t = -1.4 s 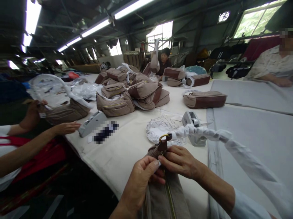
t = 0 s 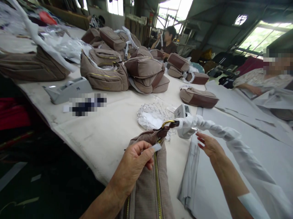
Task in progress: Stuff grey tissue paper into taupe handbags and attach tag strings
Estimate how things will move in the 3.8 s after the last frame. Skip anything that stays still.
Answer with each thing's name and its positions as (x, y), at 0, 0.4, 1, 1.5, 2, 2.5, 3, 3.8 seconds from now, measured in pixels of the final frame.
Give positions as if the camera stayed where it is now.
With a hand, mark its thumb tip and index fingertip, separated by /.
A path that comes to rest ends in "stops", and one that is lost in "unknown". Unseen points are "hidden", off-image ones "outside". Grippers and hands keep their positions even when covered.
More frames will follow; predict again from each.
taupe corduroy handbag with wrapped strap: (149, 182) (149, 181) (139, 179) (140, 181) (145, 188) (138, 178) (130, 181) (128, 182)
small white tissue paper piece: (156, 148) (154, 150) (152, 151) (153, 150) (155, 150) (158, 165) (153, 164) (149, 169)
left hand: (156, 148)/(153, 154) (154, 150)/(153, 156) (154, 152)/(155, 158) (152, 154)/(154, 157) (152, 150)/(149, 151) (159, 163)/(155, 167) (153, 165)/(143, 147) (145, 157)/(145, 155)
right hand: (198, 128)/(197, 131) (192, 140)/(193, 142) (154, 152)/(164, 163) (154, 151)/(158, 161) (157, 160)/(154, 160) (151, 157)/(156, 163) (160, 162)/(153, 156) (156, 165)/(147, 165)

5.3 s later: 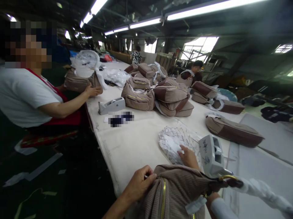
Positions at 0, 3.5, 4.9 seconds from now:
taupe corduroy handbag with wrapped strap: (176, 195) (176, 214) outside
small white tissue paper piece: (196, 205) outside hidden
small white tissue paper piece: hidden (165, 139) (160, 181)
left hand: (157, 174)/(155, 180) (164, 136)/(164, 137) (164, 181)/(160, 179)
right hand: (180, 151)/(178, 149) (200, 208)/(193, 193) (171, 179)/(164, 172)

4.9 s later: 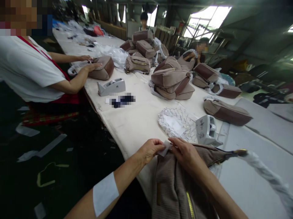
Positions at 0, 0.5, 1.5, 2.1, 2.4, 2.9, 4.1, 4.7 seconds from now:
taupe corduroy handbag with wrapped strap: (181, 186) (180, 183) (178, 179) (177, 178) (176, 175) (176, 174) (176, 172) (182, 177)
small white tissue paper piece: (164, 148) (163, 146) (158, 149) (167, 147) (165, 145) (163, 144) (162, 144) hidden
left hand: (169, 147)/(164, 147) (164, 145)/(161, 145) (160, 151)/(161, 150) (166, 149)/(166, 150) (165, 145)/(166, 146) (163, 144)/(164, 145) (161, 145)/(162, 145) (166, 150)/(162, 151)
right hand: (174, 146)/(168, 142) (171, 150)/(170, 154) (165, 149)/(165, 156) (170, 149)/(166, 139) (169, 147)/(168, 152) (168, 144)/(165, 144) (167, 146)/(166, 152) (164, 150)/(165, 154)

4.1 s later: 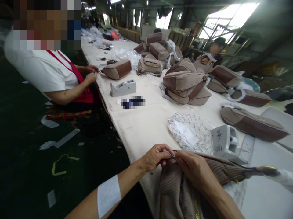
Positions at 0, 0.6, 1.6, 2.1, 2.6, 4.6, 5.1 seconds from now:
taupe corduroy handbag with wrapped strap: (190, 192) (197, 201) (198, 213) (196, 208) outside outside outside
small white tissue paper piece: (173, 155) hidden (175, 158) (174, 160) (205, 184) (217, 191) (220, 192)
left hand: (173, 156)/(173, 155) (179, 163)/(173, 163) (177, 160)/(171, 162) (177, 161)/(172, 165) (210, 186)/(205, 188) (212, 186)/(211, 192) (226, 195)/(223, 202)

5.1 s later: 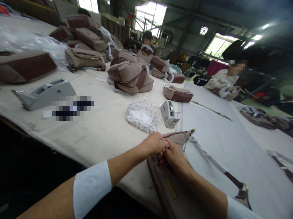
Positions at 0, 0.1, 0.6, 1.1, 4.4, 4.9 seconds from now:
small white tissue paper piece: (164, 146) (164, 146) (158, 150) (147, 150) hidden hidden
left hand: (166, 146)/(165, 151) (164, 146)/(164, 150) (155, 157)/(159, 154) (155, 146)/(152, 153) unknown
right hand: (162, 148)/(156, 142) (164, 150)/(160, 139) (161, 147)/(156, 148) (158, 150)/(156, 153) unknown

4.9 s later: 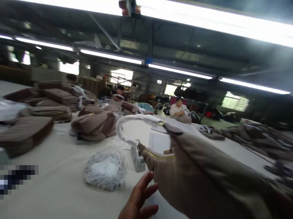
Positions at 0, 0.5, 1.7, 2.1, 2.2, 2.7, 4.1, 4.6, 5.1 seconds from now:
taupe corduroy handbag with wrapped strap: hidden outside (84, 207) (90, 204) (91, 204) outside outside outside outside
small white tissue paper piece: hidden hidden hidden hidden (115, 167) (91, 202) (76, 210) (73, 206) (77, 207)

